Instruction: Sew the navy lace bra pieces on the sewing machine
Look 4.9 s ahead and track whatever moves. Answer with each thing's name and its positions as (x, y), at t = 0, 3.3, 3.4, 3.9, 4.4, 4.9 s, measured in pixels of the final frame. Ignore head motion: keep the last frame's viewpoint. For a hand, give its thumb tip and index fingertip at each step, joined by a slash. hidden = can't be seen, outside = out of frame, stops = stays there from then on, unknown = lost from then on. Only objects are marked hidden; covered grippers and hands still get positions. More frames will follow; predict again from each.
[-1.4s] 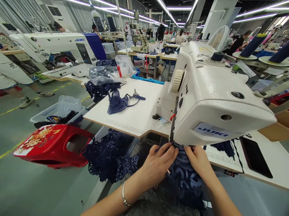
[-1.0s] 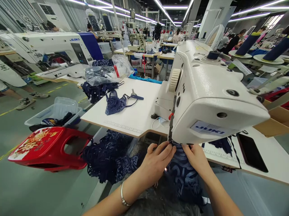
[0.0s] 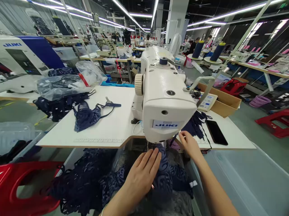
left hand: (153, 168)/(161, 155) (156, 170)/(161, 161) (153, 166)/(159, 158) (155, 167)/(162, 161) stops

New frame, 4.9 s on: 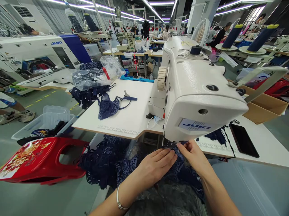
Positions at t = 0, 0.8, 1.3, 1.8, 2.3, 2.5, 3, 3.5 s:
left hand: (169, 165)/(178, 157) (181, 170)/(180, 154) (179, 162)/(177, 148) (179, 161)/(177, 148) (178, 161)/(176, 148) (178, 160)/(175, 148) (178, 162)/(177, 150) (180, 159)/(178, 148)
right hand: (177, 142)/(181, 144) (179, 139)/(177, 135) (174, 135)/(172, 130) (175, 136)/(172, 129) (176, 135)/(172, 129) (175, 134)/(172, 128) (176, 134)/(171, 129) (178, 134)/(176, 131)

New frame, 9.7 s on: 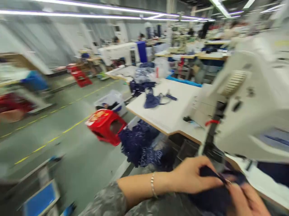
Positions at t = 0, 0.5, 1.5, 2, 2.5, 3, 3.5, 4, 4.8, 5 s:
navy lace bra with straps: (214, 193) (219, 189) (223, 196) (218, 188) (219, 191) (218, 192) (215, 188) (215, 183) (216, 187) (217, 188)
left hand: (227, 189)/(220, 182) (223, 179)/(217, 175) (226, 187)/(221, 181) (219, 176)/(216, 178) (221, 183)/(218, 183) (215, 181)/(218, 188) (216, 175)/(207, 173) (215, 169)/(203, 164) (214, 175)/(207, 173) (215, 174)/(210, 175)
right hand: (216, 174)/(210, 173) (232, 178)/(227, 178) (231, 177)/(229, 178) (223, 181)/(223, 180) (227, 183)/(225, 183) (226, 188)/(223, 191) (221, 173)/(218, 171) (223, 167)/(219, 164) (225, 176)/(220, 176) (227, 182)/(223, 182)

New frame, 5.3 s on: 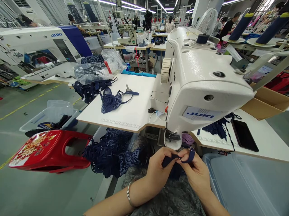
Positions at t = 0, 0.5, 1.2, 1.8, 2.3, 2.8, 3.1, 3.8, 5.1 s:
navy lace bra with straps: (176, 168) (176, 168) (176, 159) (183, 159) (183, 159) (181, 163) (181, 165) (182, 167) (184, 156)
left hand: (175, 158)/(172, 162) (175, 158)/(169, 161) (167, 153)/(166, 143) (174, 157)/(179, 151) (176, 157)/(181, 149) (180, 151)/(177, 150) (177, 153)/(178, 150) (179, 156)/(179, 156) (177, 151)/(179, 144)
right hand: (180, 159)/(181, 161) (180, 160)/(182, 163) (177, 143)/(177, 145) (180, 136)/(180, 137) (178, 141)/(182, 145) (182, 150)/(181, 152) (183, 154)/(183, 158) (184, 156)/(184, 157) (181, 129)/(177, 130)

